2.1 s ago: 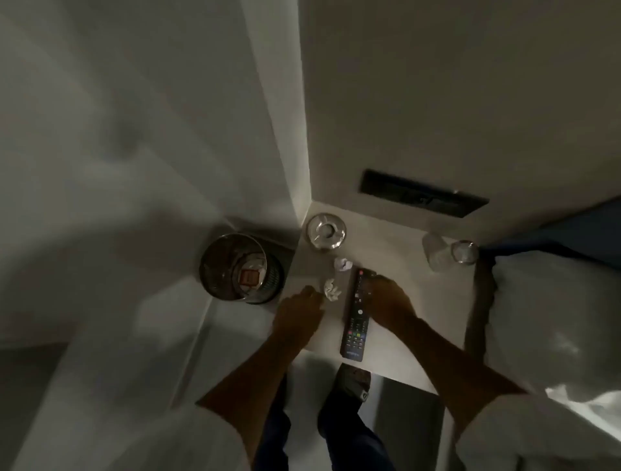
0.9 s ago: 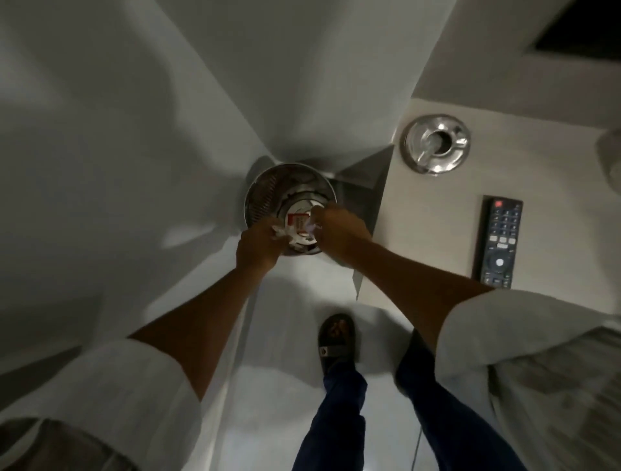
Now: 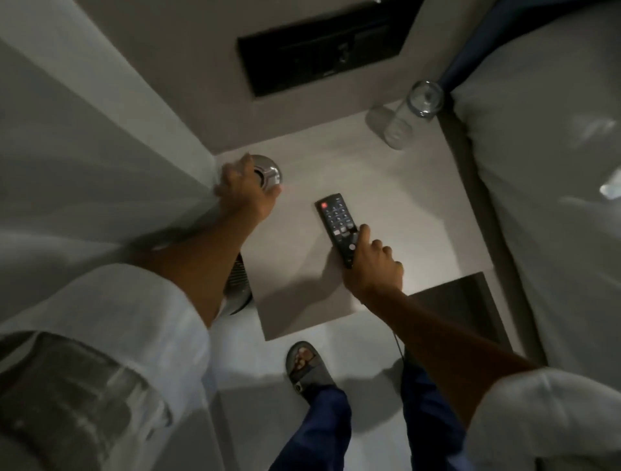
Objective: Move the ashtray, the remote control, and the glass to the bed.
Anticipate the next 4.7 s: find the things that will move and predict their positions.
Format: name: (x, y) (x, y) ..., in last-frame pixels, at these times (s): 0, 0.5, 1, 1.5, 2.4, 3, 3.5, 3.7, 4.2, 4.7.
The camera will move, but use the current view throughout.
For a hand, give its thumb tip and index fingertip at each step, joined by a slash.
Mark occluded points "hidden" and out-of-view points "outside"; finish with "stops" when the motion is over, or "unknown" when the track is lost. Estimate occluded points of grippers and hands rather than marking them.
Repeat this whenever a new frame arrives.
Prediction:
round metal ashtray: (260, 176) (376, 249) outside outside outside outside outside outside hidden hidden
black remote control: (346, 239) (446, 269) outside outside outside outside outside outside hidden hidden
clear drinking glass: (412, 115) (412, 115) (412, 115) (412, 115) (417, 112) (562, 171) outside outside hidden hidden
left hand: (281, 188)/(243, 154) (399, 276)/(366, 217) outside outside (411, 129)/(426, 84) (560, 182)/(511, 155) outside outside outside/(377, 450) outside
right hand: (346, 273)/(361, 232) (453, 301)/(474, 270) outside outside (496, 245)/(473, 213) outside outside outside outside/(477, 427) outside

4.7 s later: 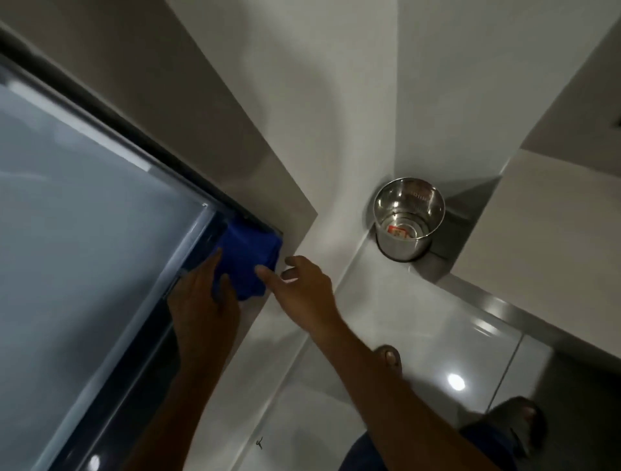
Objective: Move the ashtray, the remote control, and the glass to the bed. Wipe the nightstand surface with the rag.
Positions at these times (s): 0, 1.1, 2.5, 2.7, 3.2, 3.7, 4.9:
folded blue rag: (246, 258) (574, 313) (575, 262) outside outside (601, 193) (524, 325)
left hand: (223, 276)/(218, 256) (527, 267)/(522, 244) (510, 267)/(506, 237) (513, 267)/(507, 237) (515, 268)/(507, 238) (513, 270)/(505, 239) (530, 320)/(514, 301)
right hand: (255, 267)/(280, 261) (576, 304)/(599, 284) (551, 263)/(578, 247) outside outside (571, 190)/(604, 179) (563, 340)/(563, 346)

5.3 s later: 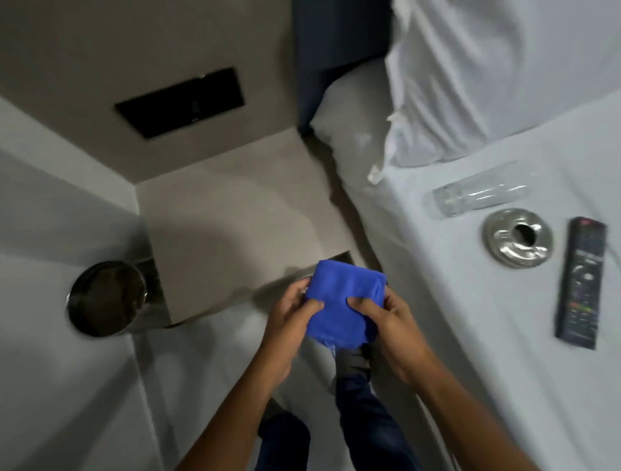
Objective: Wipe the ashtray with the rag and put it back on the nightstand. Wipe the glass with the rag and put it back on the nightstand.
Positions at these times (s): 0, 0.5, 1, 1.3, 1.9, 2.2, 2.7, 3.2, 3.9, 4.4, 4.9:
round metal ashtray: (519, 238) (519, 238) (472, 254) (379, 259) (224, 262) (199, 250) (160, 194) stops
clear drinking glass: (483, 190) (483, 190) (483, 190) (483, 190) (483, 190) (483, 190) (483, 190) (483, 190) (491, 187) (352, 220) (282, 244)
folded blue rag: (344, 303) (573, 218) (519, 260) (422, 280) (254, 268) (204, 252) (224, 273) (297, 247) (545, 225) (400, 212) (310, 193)
left hand: (324, 303)/(323, 281) (491, 249)/(487, 231) (478, 255)/(491, 247) (366, 262)/(370, 250) (199, 272)/(206, 260) (172, 258)/(169, 242) (156, 203)/(147, 194) (237, 219)/(241, 206) (504, 207)/(499, 162) (382, 207)/(386, 219) (288, 229)/(288, 223)
right hand: (346, 304)/(349, 289) (593, 253)/(594, 209) (527, 289)/(506, 243) (431, 313)/(401, 266) (263, 296)/(233, 258) (215, 270)/(189, 240) (231, 285)/(216, 268) (302, 256)/(293, 228) (539, 251)/(560, 208) (397, 251)/(403, 195) (306, 216)/(311, 169)

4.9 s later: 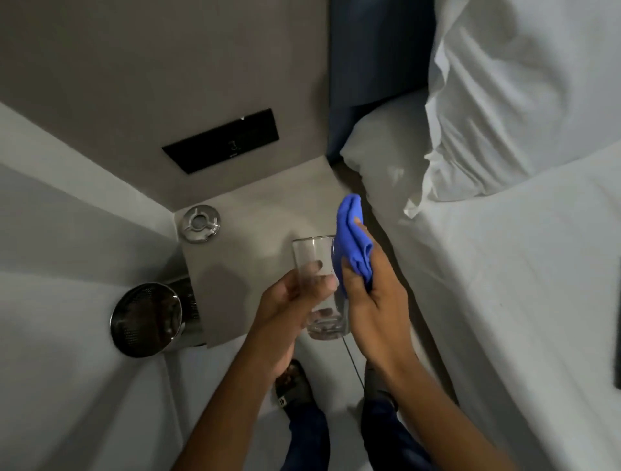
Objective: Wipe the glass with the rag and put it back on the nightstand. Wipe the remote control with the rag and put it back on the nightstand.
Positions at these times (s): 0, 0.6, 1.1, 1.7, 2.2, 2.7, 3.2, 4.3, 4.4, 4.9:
black remote control: (618, 330) (618, 330) (618, 330) (618, 330) (618, 330) (618, 330) outside (370, 243) (346, 258) (279, 311)
clear drinking glass: (321, 286) (254, 273) (264, 296) (304, 177) (309, 168) stops
folded blue rag: (353, 243) (296, 291) (272, 287) (369, 247) (417, 257) (537, 278) outside (411, 289) (386, 305) (295, 237)
left hand: (334, 280)/(327, 266) (236, 263)/(279, 270) (266, 282)/(284, 287) (311, 189)/(290, 172) (314, 169)/(310, 144) (447, 247)/(459, 219) outside (375, 244)/(398, 251) (353, 254)/(370, 255) (267, 302)/(273, 288)
right hand: (349, 266)/(354, 220) (296, 328)/(285, 279) (278, 317)/(257, 276) (372, 249)/(370, 224) (419, 258)/(419, 236) (530, 293)/(545, 269) outside (436, 325)/(406, 283) (415, 341)/(380, 300) (325, 267)/(300, 228)

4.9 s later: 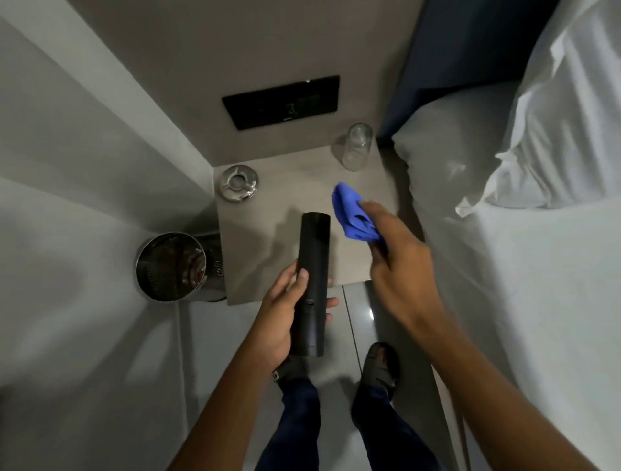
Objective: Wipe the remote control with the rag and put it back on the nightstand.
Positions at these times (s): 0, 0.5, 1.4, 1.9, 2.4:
black remote control: (311, 284) (268, 233) (310, 236) (306, 244) (306, 244)
folded blue rag: (354, 213) (276, 269) (369, 260) (198, 351) outside
left hand: (308, 272)/(314, 260) (262, 240)/(275, 236) (316, 228)/(302, 227) (184, 386)/(184, 377) outside
right hand: (379, 249)/(362, 205) (293, 301)/(269, 262) (374, 256)/(370, 248) (212, 351)/(213, 323) outside

